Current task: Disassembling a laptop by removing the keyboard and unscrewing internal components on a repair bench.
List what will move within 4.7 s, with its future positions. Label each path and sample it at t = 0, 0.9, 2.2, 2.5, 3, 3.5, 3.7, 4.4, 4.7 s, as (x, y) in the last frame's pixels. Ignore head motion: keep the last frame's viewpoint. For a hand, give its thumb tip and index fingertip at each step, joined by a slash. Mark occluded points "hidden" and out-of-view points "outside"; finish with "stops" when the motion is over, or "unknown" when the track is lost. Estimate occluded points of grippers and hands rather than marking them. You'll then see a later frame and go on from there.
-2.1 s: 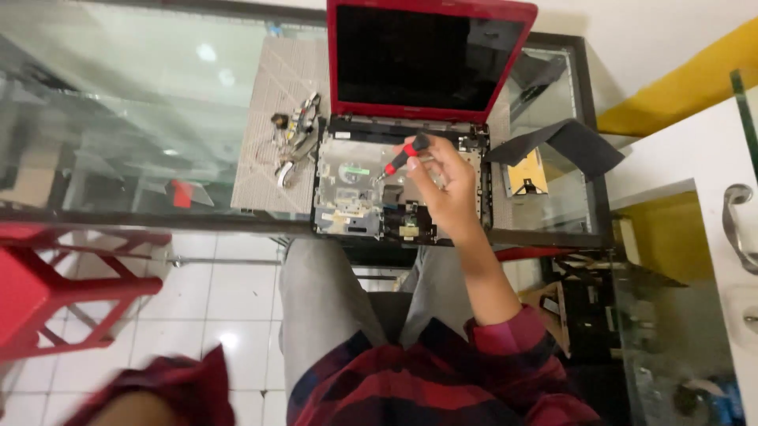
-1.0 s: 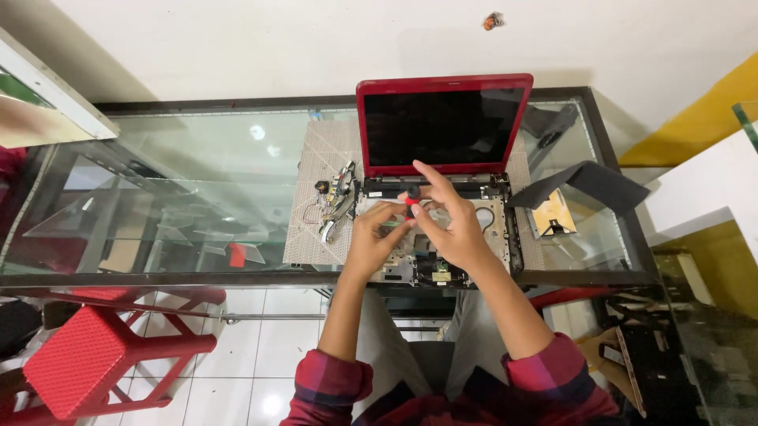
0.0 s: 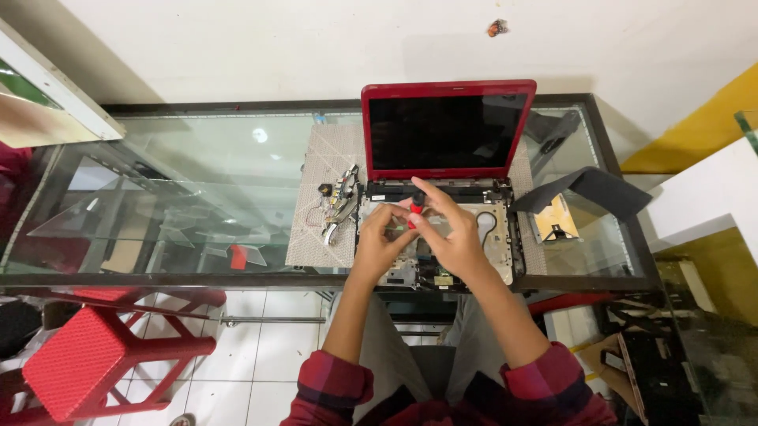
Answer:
right hand: (410, 217)/(411, 182) (402, 218)/(405, 199) (409, 215)/(408, 197) (411, 211)/(408, 191) (405, 216)/(406, 197) (404, 220)/(407, 202) (407, 216)/(409, 197) (409, 217)/(415, 197) (429, 210)/(426, 190)

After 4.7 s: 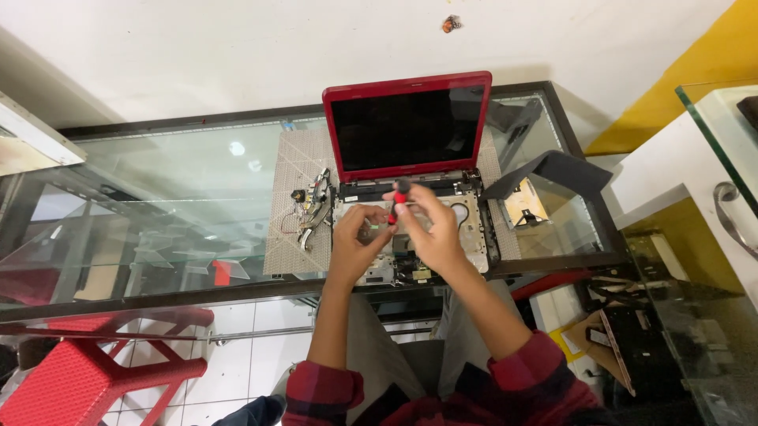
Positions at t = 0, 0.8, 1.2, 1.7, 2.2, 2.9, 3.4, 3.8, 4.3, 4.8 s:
red and black screwdriver: (396, 208) (480, 222) (498, 217) (489, 216) (469, 212) (483, 205) (485, 202) (489, 188) (468, 189) (467, 187)
silver laptop keyboard panel: (413, 233) (409, 236) (409, 234) (409, 233) (408, 235) (411, 221) (410, 212) (409, 220) stops
left hand: (399, 228)/(388, 217) (418, 298)/(417, 246) (412, 292)/(419, 254) (420, 288)/(421, 255) (411, 277)/(386, 201) (405, 257)/(397, 165) (408, 253)/(402, 164) (407, 254)/(397, 178) (411, 257)/(399, 187) (423, 239)/(426, 204)
right hand: (399, 206)/(394, 186) (473, 207)/(479, 199) (492, 197)/(491, 191) (482, 198)/(484, 190) (474, 194)/(475, 187) (491, 189)/(494, 183) (497, 188)/(502, 178) (501, 184)/(517, 174) (473, 184)/(485, 172) (474, 185)/(486, 172)

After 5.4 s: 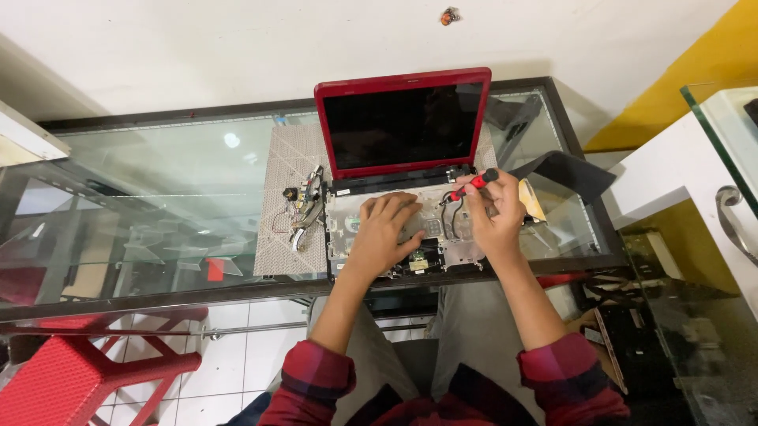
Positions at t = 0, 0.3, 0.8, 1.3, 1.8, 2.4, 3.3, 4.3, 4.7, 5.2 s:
red and black screwdriver: (464, 189) (463, 190) (444, 186) (462, 190) (502, 211) (507, 216) (516, 211) (526, 211) (524, 213) (506, 207)
silver laptop keyboard panel: (405, 225) (405, 223) (404, 225) (401, 225) (402, 219) (403, 213) (404, 232) (396, 240) stops
left hand: (422, 234)/(420, 208) (422, 234)/(419, 209) (425, 228)/(420, 198) (428, 233)/(394, 172) (429, 229)/(401, 159) (424, 227)/(408, 155) (435, 253)/(419, 202) (462, 271)/(452, 221) (466, 250)/(458, 218) (458, 250)/(444, 212)
right hand: (471, 186)/(483, 175) (468, 187)/(480, 174) (445, 182)/(444, 162) (470, 191)/(475, 174) (522, 205)/(529, 208) (529, 208)/(532, 207) (537, 201)/(543, 203) (553, 207)/(557, 208) (551, 207)/(554, 209) (524, 202)/(538, 200)

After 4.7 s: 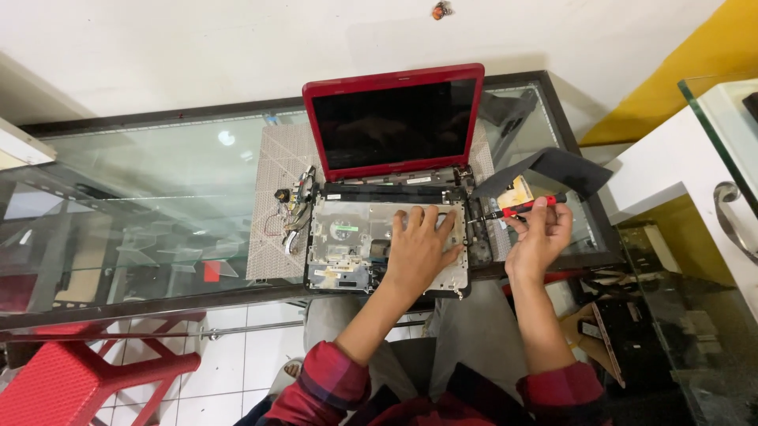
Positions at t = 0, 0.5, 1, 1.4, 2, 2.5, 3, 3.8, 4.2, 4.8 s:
red and black screwdriver: (519, 209) (500, 204) (489, 196) (467, 185) (476, 189) (477, 183) (474, 188) (479, 181) (467, 191) (497, 185)
left hand: (460, 249)/(452, 216) (452, 249)/(437, 210) (453, 250)/(437, 211) (454, 249)/(436, 210) (454, 248)/(435, 211) (454, 248)/(435, 212) (455, 248)/(435, 211) (452, 247)/(435, 212) (451, 246)/(436, 213) (438, 314)/(444, 258)
right hand: (545, 204)/(548, 206) (518, 199)/(532, 197) (499, 193)/(513, 179) (471, 181)/(471, 162) (482, 184)/(490, 171) (480, 175)/(493, 169) (479, 180)/(491, 175) (482, 171)/(494, 169) (471, 185)/(477, 177) (508, 183)/(514, 167)

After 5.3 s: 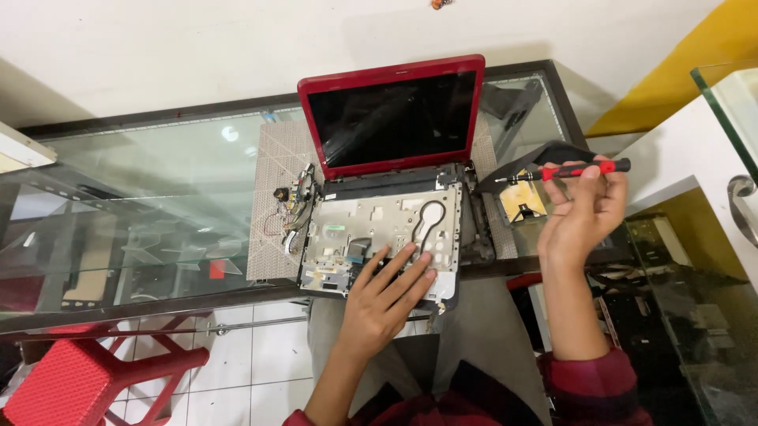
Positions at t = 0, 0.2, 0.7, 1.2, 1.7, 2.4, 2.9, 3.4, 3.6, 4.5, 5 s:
red and black screwdriver: (564, 172) (547, 175) (535, 181) (524, 185) (521, 189) (538, 192) (538, 200) (523, 207) (510, 213) (484, 213) (498, 222)
silver laptop keyboard panel: (383, 239) (370, 228) (333, 199) (345, 193) (320, 183) (407, 224) (396, 227) stops
left hand: (420, 284)/(436, 270) (387, 280)/(393, 265) (235, 250)/(245, 234) (232, 238)/(246, 217) (232, 251)/(228, 235) (462, 266)/(471, 256) (452, 269)/(462, 244) (457, 273)/(444, 230) (453, 272)/(439, 227) (454, 271)/(441, 229) (452, 271)/(441, 232)
right hand: (593, 169)/(591, 166) (578, 172)/(581, 167) (564, 179)/(568, 175) (550, 184)/(551, 179) (545, 186)/(547, 179) (562, 192)/(569, 190) (561, 204)/(574, 198) (539, 203)/(550, 192) (521, 209)/(531, 194) (495, 211)/(490, 186) (504, 219)/(517, 209)

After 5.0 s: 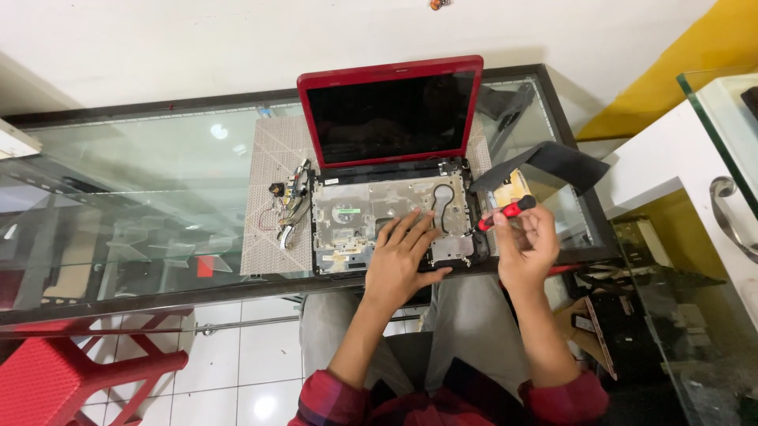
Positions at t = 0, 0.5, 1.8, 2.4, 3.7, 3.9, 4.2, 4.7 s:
red and black screwdriver: (495, 219) (490, 230) (471, 238) (452, 240) (457, 238) (454, 240) (447, 241) (447, 234)
left hand: (449, 267)/(439, 229) (454, 269)/(449, 254) (399, 259)/(399, 249) (398, 258)/(398, 248) (398, 258)/(398, 249) (398, 258)/(398, 248) (400, 258)/(398, 242) (441, 251)/(441, 240)
right hand: (501, 216)/(514, 207) (495, 227)/(508, 214) (481, 236)/(492, 222) (454, 241)/(451, 220) (462, 238)/(458, 217) (457, 242)/(454, 221) (446, 242)/(444, 224) (449, 241)/(449, 209)

